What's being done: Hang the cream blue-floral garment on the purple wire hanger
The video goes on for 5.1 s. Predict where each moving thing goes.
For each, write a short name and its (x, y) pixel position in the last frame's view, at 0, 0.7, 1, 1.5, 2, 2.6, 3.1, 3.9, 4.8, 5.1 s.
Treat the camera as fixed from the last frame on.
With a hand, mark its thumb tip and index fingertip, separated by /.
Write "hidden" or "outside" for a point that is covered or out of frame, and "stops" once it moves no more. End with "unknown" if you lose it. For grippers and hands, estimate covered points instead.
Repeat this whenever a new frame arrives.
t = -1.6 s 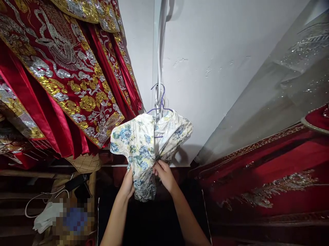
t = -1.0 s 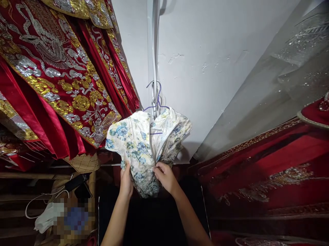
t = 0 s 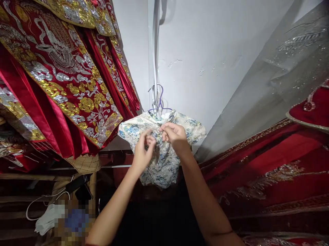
cream blue-floral garment: (161, 149) (154, 143) (158, 163) (155, 169) (153, 165) (156, 150) (149, 158) (166, 150) (151, 166) (152, 151)
purple wire hanger: (159, 118) (159, 118) (159, 118) (159, 118) (159, 118) (159, 118) (171, 121) (164, 118) (152, 143) (149, 114)
left hand: (155, 142)/(153, 132) (119, 140)/(120, 141) (143, 146)/(145, 148) (151, 158)/(152, 153) (133, 165)/(129, 172) (121, 135)/(122, 138) (135, 122)/(141, 117) (131, 121)/(132, 119) (141, 132)/(140, 139) (145, 96)/(143, 103)
right hand: (162, 126)/(160, 132) (158, 155)/(156, 161) (164, 152)/(161, 155) (155, 150)/(153, 150) unknown

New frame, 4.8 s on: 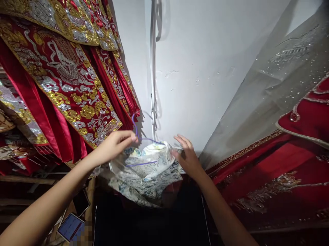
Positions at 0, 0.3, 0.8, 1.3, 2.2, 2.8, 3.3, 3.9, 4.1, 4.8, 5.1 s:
cream blue-floral garment: (145, 172) (148, 157) (159, 155) (149, 148) (154, 152) (150, 148) (155, 145) (159, 175) (152, 179) (143, 160) (149, 155)
purple wire hanger: (139, 150) (142, 122) (148, 128) (146, 123) (146, 123) (146, 123) (146, 123) (146, 123) (146, 123) (152, 128) (154, 124)
left hand: (136, 139)/(136, 145) (142, 104)/(140, 111) (141, 138)/(133, 134) (140, 155)/(144, 154) (152, 171)/(153, 174) (148, 126)/(150, 126) (134, 152)/(136, 152) (157, 151)/(159, 150) (148, 168)/(149, 170) (129, 134)/(130, 132) (131, 129)/(135, 126)
right hand: (175, 153)/(173, 142) (186, 118)/(184, 116) (192, 132)/(189, 132) (170, 159)/(167, 163) (155, 134)/(155, 140) (152, 131)/(153, 137) (156, 156)/(155, 164) (149, 168)/(146, 163) (155, 153)/(153, 150) (165, 149)/(160, 143) (178, 137)/(183, 121)

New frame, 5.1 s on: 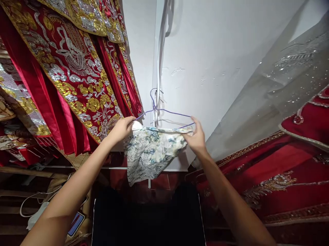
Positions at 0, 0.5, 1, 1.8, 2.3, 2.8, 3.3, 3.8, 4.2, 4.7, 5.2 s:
cream blue-floral garment: (152, 150) (164, 148) (156, 153) (142, 195) (151, 148) (147, 151) (143, 152) (162, 142) (159, 147) (150, 143) (165, 147)
purple wire hanger: (160, 120) (157, 117) (156, 118) (153, 150) (160, 112) (158, 117) stops
left hand: (134, 124)/(139, 121) (130, 120)/(132, 117) (126, 121)/(127, 120) (167, 137)/(173, 139) (133, 142)/(135, 143) (136, 161)/(136, 157) (130, 162)/(124, 158) (156, 160)/(157, 162) (154, 143)/(154, 136) (128, 117)/(130, 118) (144, 148)/(142, 148)
right hand: (181, 135)/(187, 118) (194, 124)/(189, 126) (205, 124)/(188, 124) (154, 148)/(156, 131) (172, 130)/(182, 107) (155, 156)/(152, 162) (157, 156)/(158, 163) (160, 133)/(159, 138) (160, 124)/(158, 129) (158, 144)/(156, 149) (163, 158)/(163, 165)

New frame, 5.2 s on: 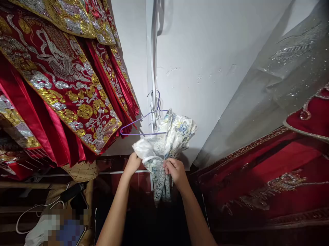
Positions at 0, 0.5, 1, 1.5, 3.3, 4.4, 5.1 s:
cream blue-floral garment: (164, 150) (162, 168) (148, 172) (154, 157) (162, 157) (150, 172) (163, 157)
purple wire hanger: (153, 123) (153, 123) (153, 123) (153, 123) (157, 122) (140, 143) (155, 127)
left hand: (143, 153)/(141, 153) (152, 148)/(156, 150) (147, 164)/(148, 166) (135, 142)/(133, 144) (125, 125)/(128, 122) (133, 127)/(134, 128) (140, 139)/(135, 136)
right hand: (164, 162)/(164, 170) (154, 168)/(150, 160) (161, 135)/(156, 131) (181, 138)/(181, 140) (207, 123)/(195, 126) (176, 137)/(176, 142) (192, 135)/(192, 132)

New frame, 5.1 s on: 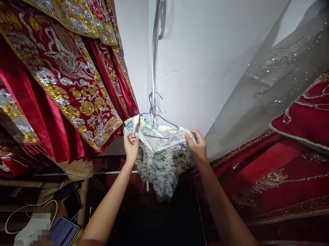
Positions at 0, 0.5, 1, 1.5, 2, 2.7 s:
cream blue-floral garment: (160, 156) (154, 145) (152, 146) (159, 152) (156, 152) (159, 161)
left hand: (139, 138)/(134, 135) (147, 137)/(146, 137) (151, 158)/(152, 159) (157, 163)/(158, 162) (141, 123)/(142, 123) (147, 151)/(146, 154)
right hand: (189, 135)/(189, 133) (152, 143)/(153, 150) (151, 154)/(153, 161) (158, 121)/(157, 125) (158, 137)/(159, 142) (155, 168)/(154, 163)

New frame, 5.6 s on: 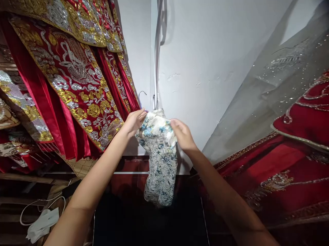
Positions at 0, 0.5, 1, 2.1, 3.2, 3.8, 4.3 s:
cream blue-floral garment: (160, 156) (135, 172) (161, 156) (153, 149) (163, 153) (158, 146) (159, 151)
purple wire hanger: (147, 119) (139, 145) (170, 115) (157, 125) stops
left hand: (146, 108)/(146, 112) (142, 142)/(137, 148) (137, 136)/(133, 132) (151, 167)/(151, 164) (161, 129)/(161, 128) (120, 133)/(122, 136) (123, 136)/(125, 135)
right hand: (170, 124)/(165, 127) (169, 142)/(166, 135) (203, 123)/(199, 125) (153, 167)/(153, 176) (163, 131)/(161, 137) (161, 161)/(159, 167) (151, 162)/(149, 169)

